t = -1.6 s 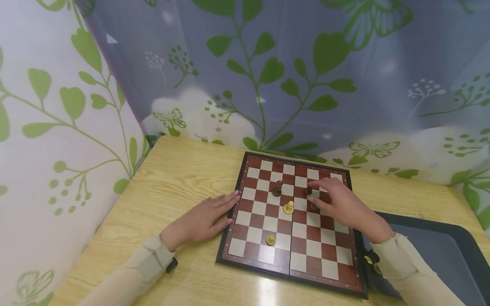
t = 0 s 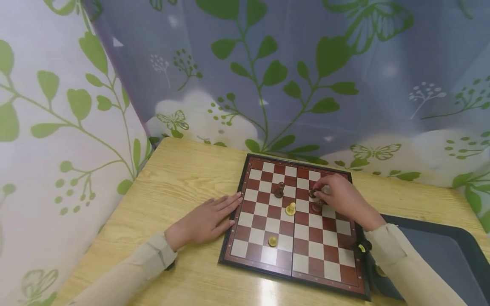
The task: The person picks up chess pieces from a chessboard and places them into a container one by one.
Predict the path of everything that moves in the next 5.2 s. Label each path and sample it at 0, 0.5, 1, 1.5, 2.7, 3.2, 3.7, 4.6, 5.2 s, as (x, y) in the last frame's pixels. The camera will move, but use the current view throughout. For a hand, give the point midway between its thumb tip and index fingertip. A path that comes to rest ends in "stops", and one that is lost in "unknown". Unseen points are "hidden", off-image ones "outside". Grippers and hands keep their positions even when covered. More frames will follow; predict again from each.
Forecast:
small dark brown chess pawn: (313, 194) (343, 207) (364, 225) (384, 232) (416, 251) (423, 256) (409, 253) (384, 256) hidden
right hand: (311, 191) (342, 202) (361, 223) (380, 227) (414, 242) (418, 246) (410, 241) (342, 207) (307, 197)

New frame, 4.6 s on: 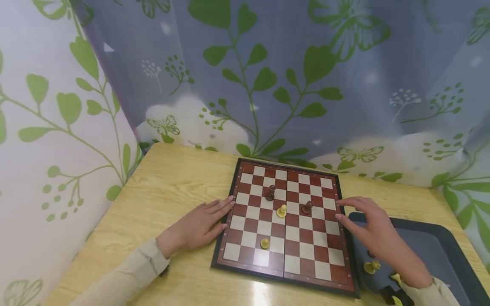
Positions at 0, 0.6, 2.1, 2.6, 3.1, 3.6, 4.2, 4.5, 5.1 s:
brown chess piece: (306, 207) (306, 207) (307, 208) (313, 206) (321, 218) (328, 225) (332, 233) (335, 236) (349, 238)
right hand: (331, 207) (297, 199) (304, 205) (310, 204) (319, 212) (323, 220) (329, 228) (333, 231) (348, 232)

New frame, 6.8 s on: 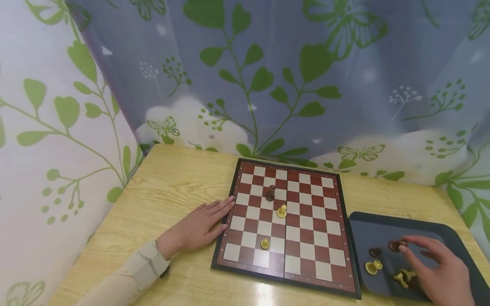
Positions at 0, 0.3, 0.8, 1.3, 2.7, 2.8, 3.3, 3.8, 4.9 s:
brown chess piece: (396, 245) (403, 245) (395, 266) stops
small yellow chess pawn: (265, 244) (265, 244) (265, 244) (265, 244) (265, 244) (265, 244) (265, 243) (269, 239) (338, 246)
right hand: (396, 237) (403, 237) (395, 235) (365, 232) (269, 227) (267, 230) (262, 240) (267, 237) (334, 242)

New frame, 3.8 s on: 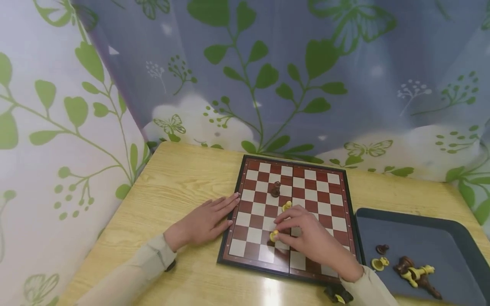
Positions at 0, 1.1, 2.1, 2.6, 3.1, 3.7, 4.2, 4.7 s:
small yellow chess pawn: (274, 235) (343, 242) (388, 248) (401, 246) (416, 251) (432, 250) (437, 258) (426, 268)
right hand: (272, 233) (340, 239) (382, 243) (396, 241) (411, 245) (431, 243) (433, 249) (427, 252)

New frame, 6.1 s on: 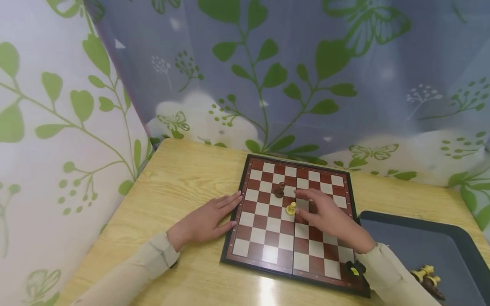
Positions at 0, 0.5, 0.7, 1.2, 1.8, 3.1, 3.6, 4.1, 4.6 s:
yellow chess bishop: (291, 208) (291, 209) (291, 208) (291, 208) (296, 212) (327, 224) (340, 229) (356, 238) (371, 243)
right hand: (292, 198) (286, 206) (287, 207) (286, 207) (294, 209) (323, 219) (335, 223) (351, 231) (364, 236)

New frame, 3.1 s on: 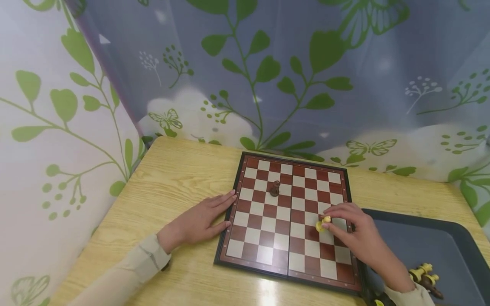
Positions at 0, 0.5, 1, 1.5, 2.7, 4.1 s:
yellow chess bishop: (322, 224) (336, 229) (352, 238) (367, 242) (397, 255) (399, 260)
right hand: (319, 219) (331, 222) (347, 230) (361, 235) (390, 247) (394, 247)

